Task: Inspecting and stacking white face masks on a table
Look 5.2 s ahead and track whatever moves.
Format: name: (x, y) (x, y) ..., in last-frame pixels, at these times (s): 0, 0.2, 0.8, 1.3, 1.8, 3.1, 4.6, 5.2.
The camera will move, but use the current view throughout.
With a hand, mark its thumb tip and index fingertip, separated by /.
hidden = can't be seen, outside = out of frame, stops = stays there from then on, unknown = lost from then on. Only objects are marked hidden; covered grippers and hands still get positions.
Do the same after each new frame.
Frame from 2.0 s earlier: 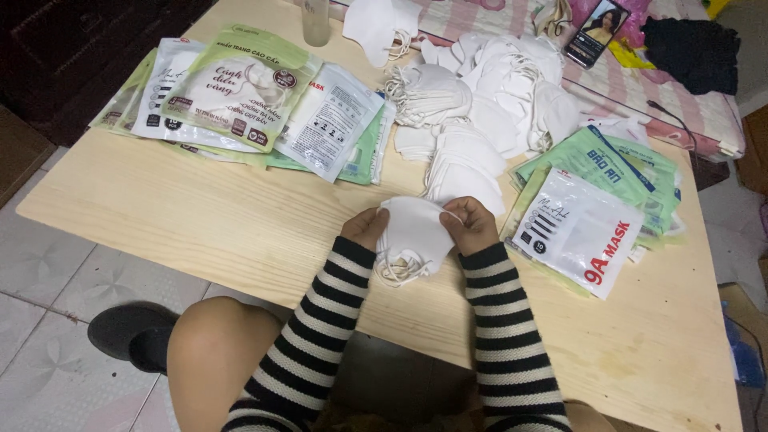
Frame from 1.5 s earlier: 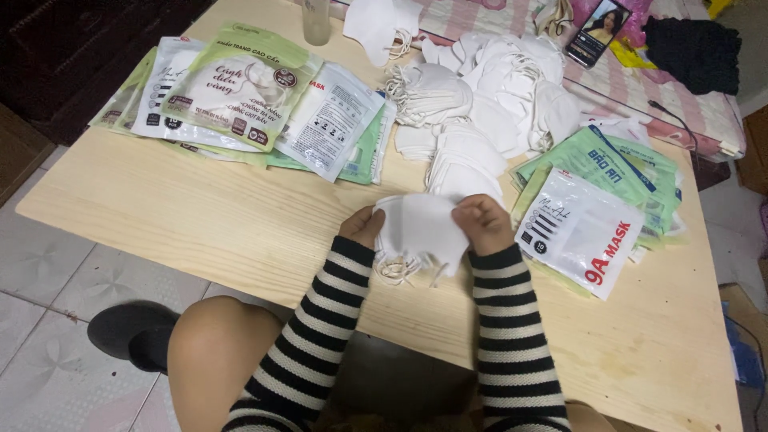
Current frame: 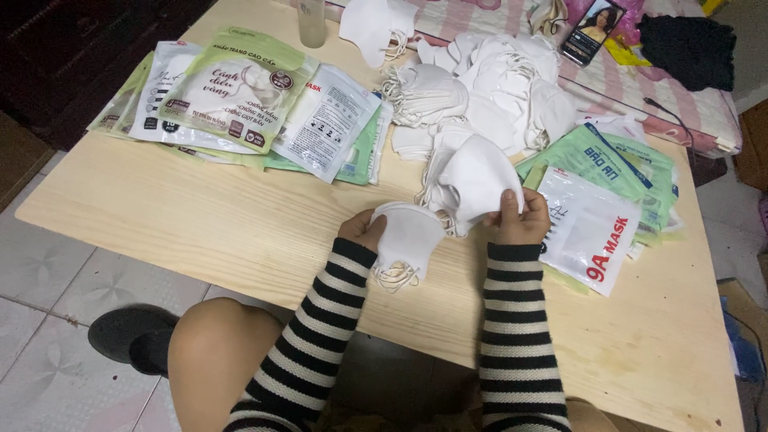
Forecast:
white face mask: (480, 180) (436, 217) hidden hidden hidden hidden hidden hidden
left hand: (381, 213)/(385, 211) (378, 211)/(383, 211) (384, 219)/(388, 213) (390, 230)/(404, 223) (388, 218)/(398, 209) (396, 219)/(399, 220) (393, 222)/(394, 223) (393, 223)/(394, 224)
right hand: (509, 192)/(514, 191) (464, 207)/(467, 203) (471, 201)/(482, 195) (476, 207)/(499, 190) (496, 197)/(497, 197) (475, 211)/(498, 192) (483, 208)/(487, 201) (482, 208)/(493, 206)

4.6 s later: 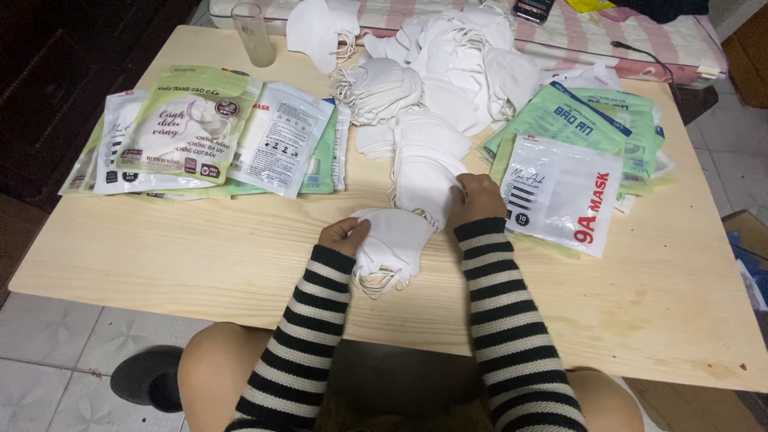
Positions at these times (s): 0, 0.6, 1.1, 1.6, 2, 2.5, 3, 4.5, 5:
white face mask: (428, 186) (428, 186) (438, 183) (394, 233) (396, 236) hidden hidden hidden hidden
white face mask: hidden hidden hidden hidden hidden hidden hidden (456, 167) (414, 216)
left hand: (366, 222)/(369, 222) (367, 223)/(368, 223) (362, 223)/(367, 227) (355, 212)/(365, 223) (369, 221)/(372, 224) (369, 227)/(371, 222) (365, 231)/(374, 221) (362, 215)/(366, 217) (350, 210)/(358, 231)
right hand: (455, 190)/(459, 182) (453, 190)/(465, 186) (473, 166)/(477, 167) (416, 210)/(416, 205) (420, 204)/(422, 204) (442, 199)/(459, 177) (465, 170)/(469, 167) (491, 166)/(496, 166) (429, 199)/(429, 197)

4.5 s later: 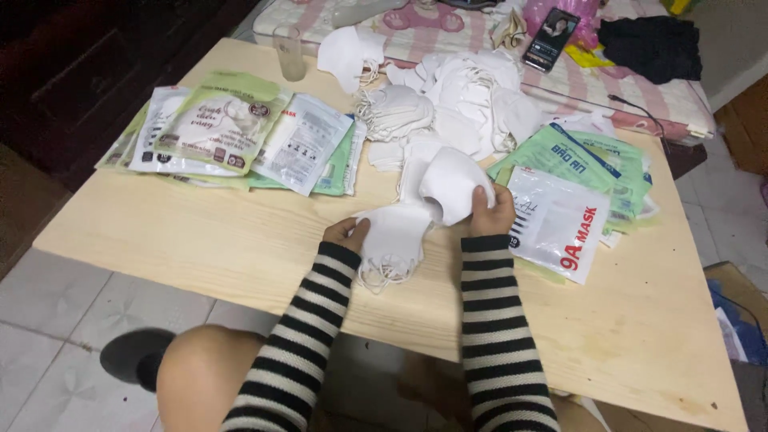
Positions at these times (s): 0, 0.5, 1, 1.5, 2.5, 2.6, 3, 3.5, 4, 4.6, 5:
stack of white face masks: (394, 240) (384, 248) (389, 240) (393, 237) (391, 244) (393, 243) (394, 238) (396, 226) (428, 214) (426, 215) (418, 194)
white face mask: (456, 184) (413, 222) hidden hidden hidden hidden hidden hidden hidden hidden hidden
white face mask: hidden hidden (437, 187) (429, 185) (403, 225) (397, 229) hidden hidden hidden hidden hidden
white face mask: hidden hidden hidden hidden hidden hidden (428, 177) (426, 172) (487, 169) (432, 204) hidden
left hand: (365, 219)/(369, 222) (355, 214)/(360, 234) (368, 220)/(369, 222) (375, 218)/(374, 220) (364, 223)/(359, 204) (359, 217)/(360, 207) (374, 222)/(368, 213) (376, 210)/(373, 202) (413, 192)/(414, 184) (395, 182)/(403, 175) (377, 178)/(380, 164)
right hand: (487, 186)/(492, 187) (428, 208)/(428, 206) (420, 208)/(423, 204) (439, 198)/(456, 179) (425, 205)/(428, 199) (414, 207)/(417, 201) (419, 196)/(423, 193) (440, 185)/(454, 172) (521, 168)/(531, 170) (460, 188)/(464, 183) (467, 181)/(467, 184)

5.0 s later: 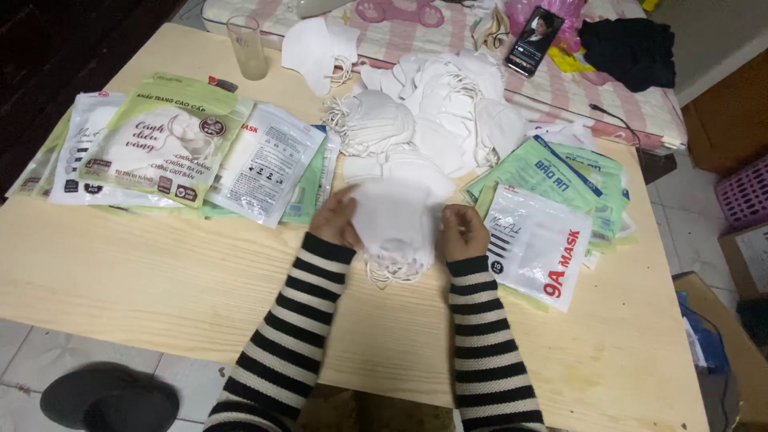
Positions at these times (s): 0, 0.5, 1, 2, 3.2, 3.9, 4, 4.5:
stack of white face masks: (394, 223) (377, 223) (384, 228) (393, 236) (389, 238) (383, 231) (375, 223) (375, 224)
white face mask: hidden (413, 234) (449, 203) hidden hidden hidden hidden hidden
left hand: (348, 206)/(350, 188) (330, 199)/(334, 184) (343, 202)/(348, 190) (372, 210)/(375, 197) (354, 206)/(365, 193) (350, 202)/(354, 195) (338, 198)/(344, 190) (336, 198)/(342, 190)
right hand: (447, 208)/(447, 211) (408, 236)/(425, 214) (491, 208)/(489, 207) (432, 211)/(431, 210) (426, 223)/(434, 214) (430, 213)/(432, 211) (402, 234)/(419, 213) (403, 244)/(428, 202)

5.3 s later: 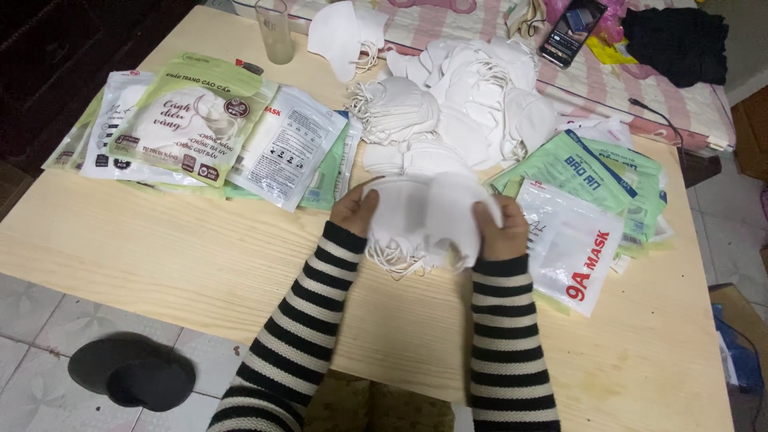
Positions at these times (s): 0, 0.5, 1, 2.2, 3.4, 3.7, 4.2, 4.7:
stack of white face masks: (398, 222) (413, 229) (382, 196) (390, 207) (398, 224) (404, 232) (395, 213) (368, 187)
white face mask: (457, 214) (418, 223) hidden hidden hidden hidden hidden hidden
white face mask: hidden hidden hidden (443, 212) (443, 225) (423, 229) hidden hidden
left hand: (370, 188)/(377, 178) (386, 199)/(394, 185) (347, 176)/(353, 169) (356, 180)/(359, 173) (375, 192)/(381, 179) (382, 198)/(391, 185) (361, 185)/(363, 177) (338, 172)/(340, 162)
right hand: (480, 201)/(489, 202) (435, 211)/(445, 208) (415, 230)/(433, 202) (430, 232)/(442, 214) (469, 205)/(476, 199) (442, 213)/(446, 207) (462, 201)/(458, 202) (418, 237)/(436, 205)

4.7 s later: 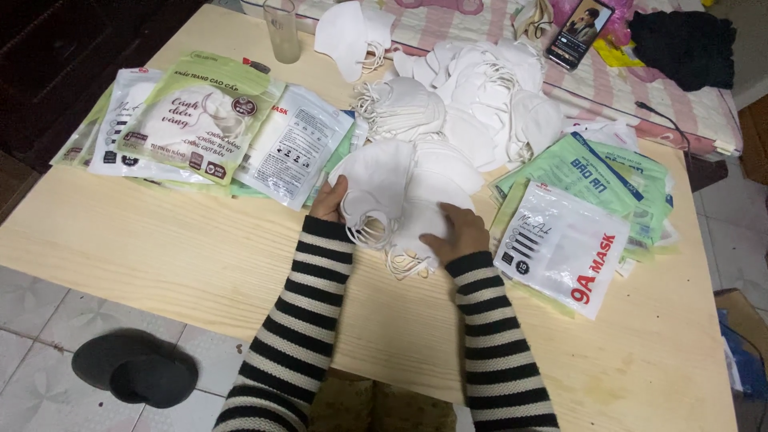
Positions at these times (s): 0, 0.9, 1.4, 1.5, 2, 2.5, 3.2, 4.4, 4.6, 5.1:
stack of white face masks: (374, 186) (393, 205) (400, 221) (401, 223) (403, 226) (415, 231) (407, 212) (403, 214) (372, 185) (373, 188)
white face mask: (420, 226) (453, 216) (454, 223) (435, 225) (446, 231) (421, 225) hidden hidden hidden hidden
left hand: (345, 171)/(347, 161) (360, 183)/(360, 171) (382, 192)/(384, 175) (382, 192)/(386, 176) (383, 196)/(390, 181) (402, 209)/(400, 188) (370, 194)/(370, 176) (376, 185)/(379, 184) (342, 163)/(349, 168) (334, 174)/(341, 173)
right hand: (424, 237)/(442, 205) (484, 204)/(484, 200) (484, 205)/(489, 200) (463, 207)/(469, 203) (463, 214)/(466, 208) (446, 209)/(450, 207) (453, 224)/(485, 196) (467, 201)/(466, 200) (428, 226)/(447, 198) (422, 234)/(446, 206)

